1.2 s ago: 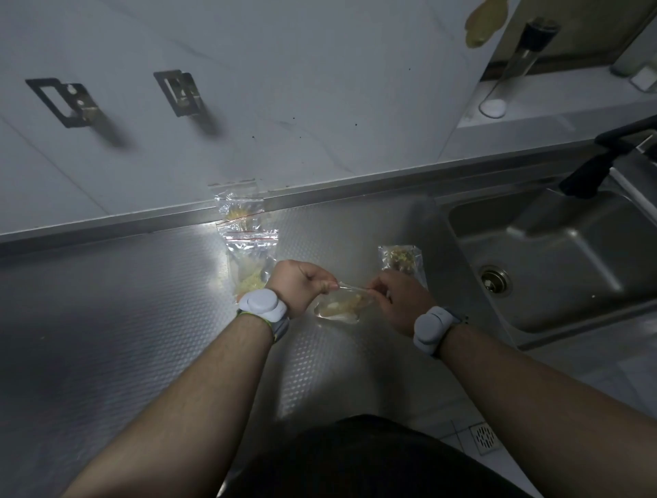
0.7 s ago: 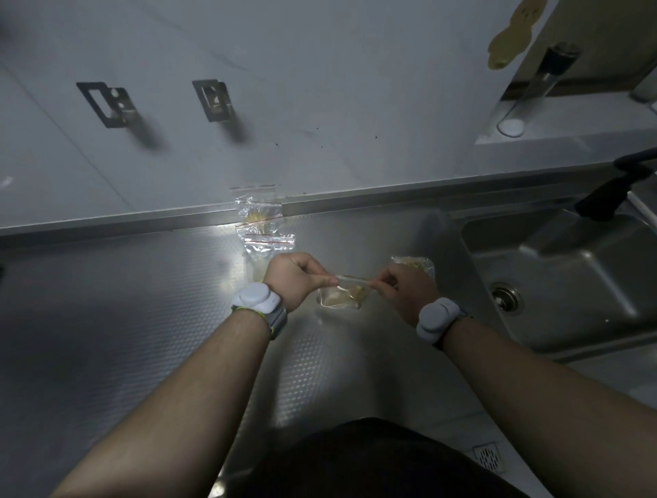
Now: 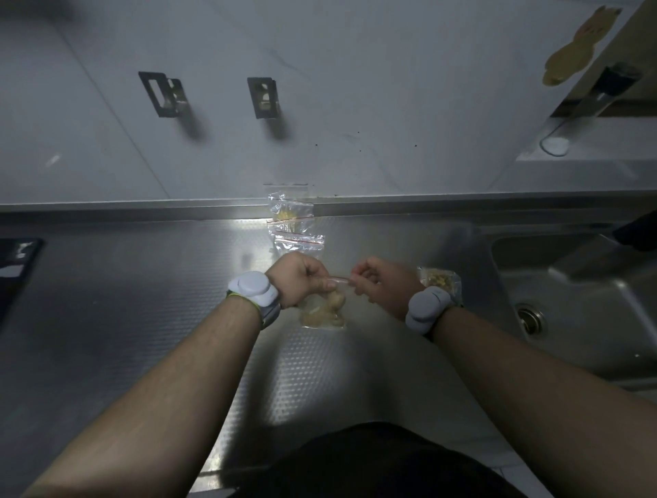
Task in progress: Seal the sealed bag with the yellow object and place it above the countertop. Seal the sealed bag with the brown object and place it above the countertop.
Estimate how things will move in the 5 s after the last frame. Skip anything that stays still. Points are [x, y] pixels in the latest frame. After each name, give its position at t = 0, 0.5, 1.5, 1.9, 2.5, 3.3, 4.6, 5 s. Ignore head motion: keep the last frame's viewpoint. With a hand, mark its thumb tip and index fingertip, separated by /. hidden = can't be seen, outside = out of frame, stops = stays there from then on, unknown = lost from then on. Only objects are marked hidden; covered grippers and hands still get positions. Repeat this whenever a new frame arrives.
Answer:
clear zip bag with yellow ginger-like piece: [324, 306] [299, 309] [300, 300] [300, 300] [300, 300] [300, 300] hidden hidden
clear zip bag with brown object: [441, 282] [441, 282] [441, 282] [441, 282] [444, 295] [408, 299] [359, 309] [359, 310]
left hand: [335, 284]/[328, 287] [309, 280]/[302, 285] [325, 252]/[333, 245] [387, 282]/[391, 277] [422, 322]/[429, 317] [408, 285]/[409, 283] [350, 293]/[352, 286] [352, 292]/[351, 289]
right hand: [349, 277]/[354, 279] [345, 274]/[337, 272] [361, 284]/[351, 280] [428, 302]/[420, 297] [467, 326]/[458, 314] [432, 293]/[440, 295] [385, 299]/[388, 300] [383, 300]/[390, 299]

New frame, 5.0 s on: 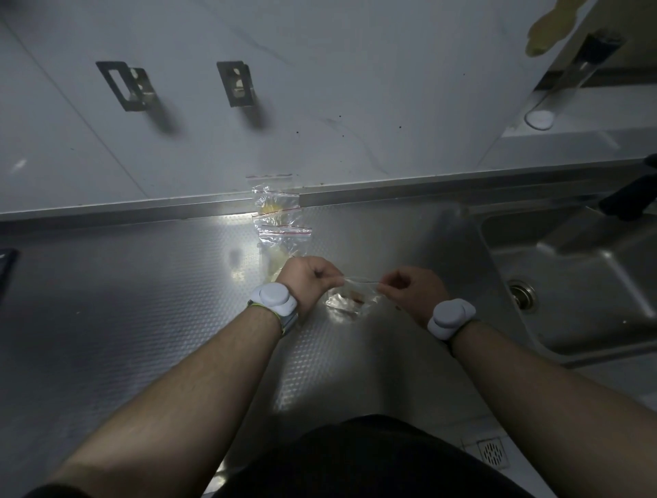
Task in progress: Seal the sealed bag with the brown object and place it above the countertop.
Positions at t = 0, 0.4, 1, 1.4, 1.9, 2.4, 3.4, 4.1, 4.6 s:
clear zip bag with brown object: [352, 300] [355, 297] [358, 299] [361, 301] [359, 301] [359, 302] [353, 304] [316, 302] [290, 304]
left hand: [343, 282]/[342, 280] [346, 290]/[344, 279] [351, 283]/[348, 282] [358, 285]/[358, 281] [366, 282]/[364, 276] [364, 281]/[363, 281] [342, 275]/[344, 276] [315, 280]/[312, 280] [276, 271]/[276, 267]
right hand: [376, 288]/[382, 287] [371, 286]/[373, 282] [369, 287]/[371, 280] [370, 286]/[374, 285] [365, 282]/[369, 282] [364, 283]/[368, 283] [376, 285]/[381, 288] [352, 289]/[366, 298] [339, 273]/[338, 277]

